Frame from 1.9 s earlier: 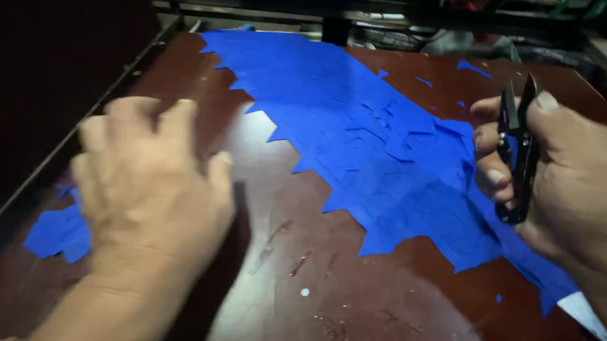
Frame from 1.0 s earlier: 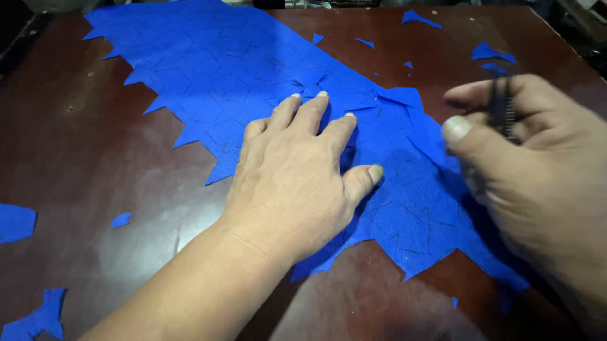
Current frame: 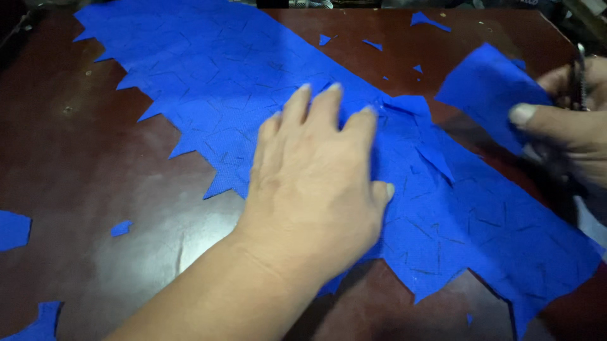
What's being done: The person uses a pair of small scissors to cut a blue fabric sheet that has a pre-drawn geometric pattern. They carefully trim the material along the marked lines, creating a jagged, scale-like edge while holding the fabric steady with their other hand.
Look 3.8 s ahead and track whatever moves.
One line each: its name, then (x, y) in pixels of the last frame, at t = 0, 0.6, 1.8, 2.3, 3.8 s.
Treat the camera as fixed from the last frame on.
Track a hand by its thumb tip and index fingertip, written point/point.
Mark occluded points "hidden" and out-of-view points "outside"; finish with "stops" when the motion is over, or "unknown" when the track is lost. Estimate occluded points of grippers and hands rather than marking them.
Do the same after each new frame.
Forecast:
small black scissors: (579, 99) (518, 111) (534, 121) (544, 109) (544, 109)
palm-sized blue fabric piece: (493, 97) (420, 82) (434, 75) (452, 72) (446, 75)
left hand: (388, 188)/(368, 124) (392, 86)/(387, 83) (386, 107)/(390, 78) (390, 101)/(386, 81) (387, 102)/(385, 79)
right hand: (504, 110)/(535, 83) (476, 89)/(471, 90) (487, 96)/(490, 84) (484, 101)/(514, 85) (486, 101)/(505, 87)

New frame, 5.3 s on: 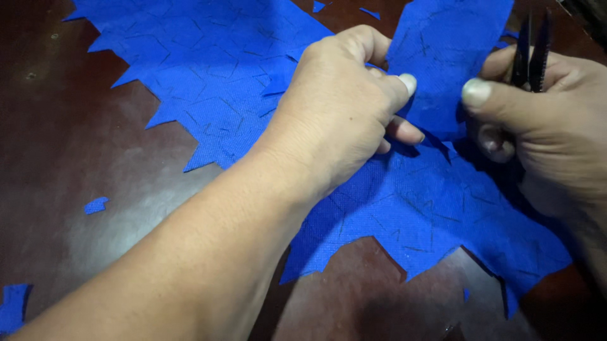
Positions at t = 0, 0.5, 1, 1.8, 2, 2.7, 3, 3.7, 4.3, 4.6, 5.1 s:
small black scissors: (529, 74) (525, 76) (520, 80) (546, 74) (549, 73) (545, 73) (545, 71) (543, 73) (582, 104) (539, 155) (493, 81)
large jagged blue fabric sheet: (280, 106) (280, 106) (280, 106) (280, 106) (280, 106) (280, 106) (280, 106) (280, 106) (280, 106) (297, 99) (300, 105)
palm-sized blue fabric piece: (444, 59) (438, 53) (440, 50) (461, 44) (463, 42) (458, 45) (457, 40) (462, 36) (462, 71) stops
left hand: (412, 79)/(411, 74) (409, 76)/(413, 73) (412, 76)/(411, 73) (400, 84)/(394, 47) (399, 91)/(390, 59) (396, 89)/(395, 61) (394, 88)/(399, 60) (402, 79)/(402, 60) (435, 135)/(425, 118) (437, 147)/(421, 128) (435, 143)/(428, 125)
right hand: (465, 86)/(474, 95) (465, 78)/(475, 83) (450, 94)/(472, 92) (479, 73)/(506, 71) (480, 72)/(507, 73) (481, 73)/(503, 71) (479, 69)/(502, 70) (479, 72)/(499, 66) (520, 97)/(515, 100) (482, 181)/(503, 154) (477, 88)/(489, 88)

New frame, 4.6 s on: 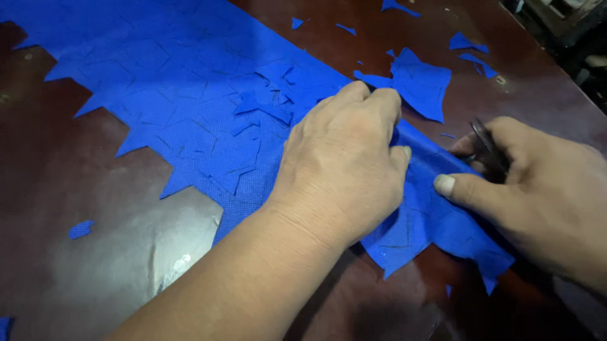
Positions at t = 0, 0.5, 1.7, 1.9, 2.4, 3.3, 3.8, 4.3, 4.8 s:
small black scissors: (490, 153) (446, 88) (512, 95) (511, 93) (524, 79) (481, 103) (505, 173) (557, 112) (547, 119)
large jagged blue fabric sheet: (266, 118) (270, 123) (262, 122) (262, 122) (262, 122) (262, 122) (270, 121) (299, 107) (290, 113)
palm-sized blue fabric piece: (421, 83) (420, 80) (413, 78) (413, 75) (422, 59) (440, 67) (440, 67) (440, 67) hidden
left hand: (401, 154)/(385, 137) (399, 150)/(391, 134) (385, 86)/(357, 120) (378, 84)/(371, 117) (349, 96)/(358, 69) (412, 157)/(406, 155) (420, 185)/(400, 183) (423, 192)/(408, 169) (491, 147)/(482, 123)
right hand: (445, 181)/(461, 154) (432, 95)/(443, 95) (453, 80)/(476, 74) (455, 75)/(474, 71) (465, 77)/(483, 63) (457, 107)/(456, 83) (460, 187)/(469, 166) (482, 114)/(482, 98) (482, 80)/(503, 89)

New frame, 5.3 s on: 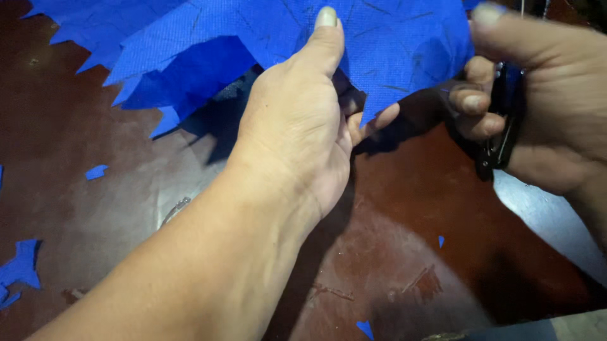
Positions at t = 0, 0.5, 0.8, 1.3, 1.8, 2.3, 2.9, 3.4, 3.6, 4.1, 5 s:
small black scissors: (507, 85) (494, 119) (449, 153) (462, 141) (468, 131) (465, 127) (464, 128) (463, 128) (462, 135) (467, 138) (468, 141)
large jagged blue fabric sheet: (247, 33) (244, 28) (258, 22) (271, 31) (270, 31) (273, 38) (271, 39) (271, 39) (265, 34) (272, 33) (274, 34)
left hand: (330, 12)/(361, 32) (360, 41)/(343, 66) (394, 30)/(365, 44) (419, 33)/(394, 50) (423, 35)/(396, 69) (420, 39)/(402, 70) (420, 41)/(402, 63) (420, 42)/(404, 64) (418, 45)/(403, 66) (422, 51)/(411, 61) (421, 54)/(411, 58)
right hand: (471, 20)/(475, 46) (489, 54)/(437, 80) (439, 83)/(392, 95) (448, 80)/(410, 94) (468, 66)/(432, 90) (454, 71)/(445, 99) (450, 87)/(445, 99) (452, 80)/(445, 99) (450, 93)/(443, 108) (461, 81)/(448, 110) (464, 84)/(451, 110)

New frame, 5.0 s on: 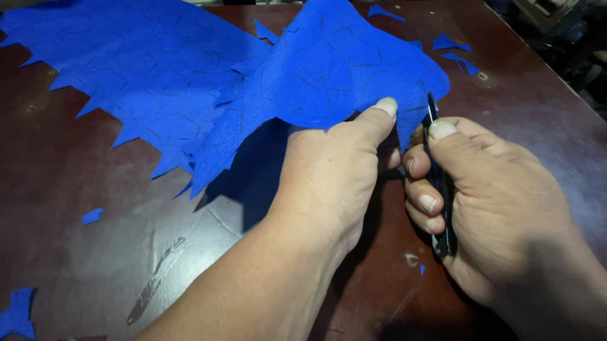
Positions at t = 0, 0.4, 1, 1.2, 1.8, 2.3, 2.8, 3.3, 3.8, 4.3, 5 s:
left hand: (393, 102)/(384, 106) (396, 107)/(381, 116) (396, 106)/(391, 115) (395, 106)/(391, 111) (393, 107)/(389, 119) (391, 106)/(387, 112) (391, 107)/(390, 117) (387, 103)/(383, 105) (393, 109)/(383, 112) (394, 107)/(380, 96) (391, 106)/(380, 107)
right hand: (433, 125)/(422, 148) (430, 130)/(428, 149) (431, 131)/(426, 145) (428, 133)/(423, 152) (427, 132)/(428, 152) (430, 126)/(420, 149) (431, 123)/(415, 144) (433, 124)/(413, 152) (433, 116)/(420, 137) (430, 119)/(422, 139) (430, 119)/(419, 150)

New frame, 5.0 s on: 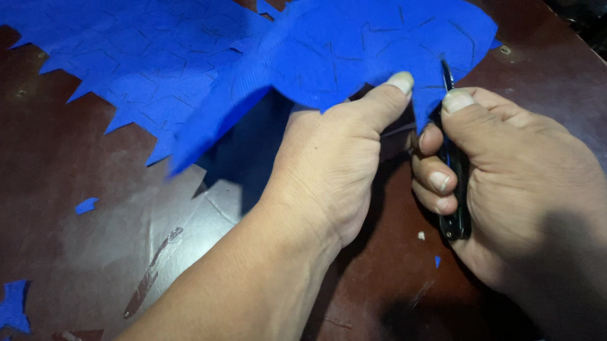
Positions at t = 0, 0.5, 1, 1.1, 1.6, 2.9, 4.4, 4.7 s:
small black scissors: (453, 150) (462, 165) (487, 143) (485, 147) (519, 122) (460, 155) (437, 151) (437, 153)
large jagged blue fabric sheet: (264, 62) (264, 60) (254, 65) (249, 66) (250, 69) (237, 59) (244, 63) (244, 63)
left hand: (407, 79)/(394, 81) (404, 84)/(384, 90) (398, 88)/(378, 81) (401, 90)/(380, 90) (386, 75)/(377, 74) (366, 67)/(359, 89) (382, 85)/(386, 109) (382, 86)/(384, 113)
right hand: (449, 95)/(437, 129) (450, 110)/(426, 141) (464, 89)/(417, 108) (463, 97)/(412, 113) (496, 51)/(473, 77) (429, 106)/(383, 145) (406, 109)/(398, 144) (405, 106)/(393, 142)

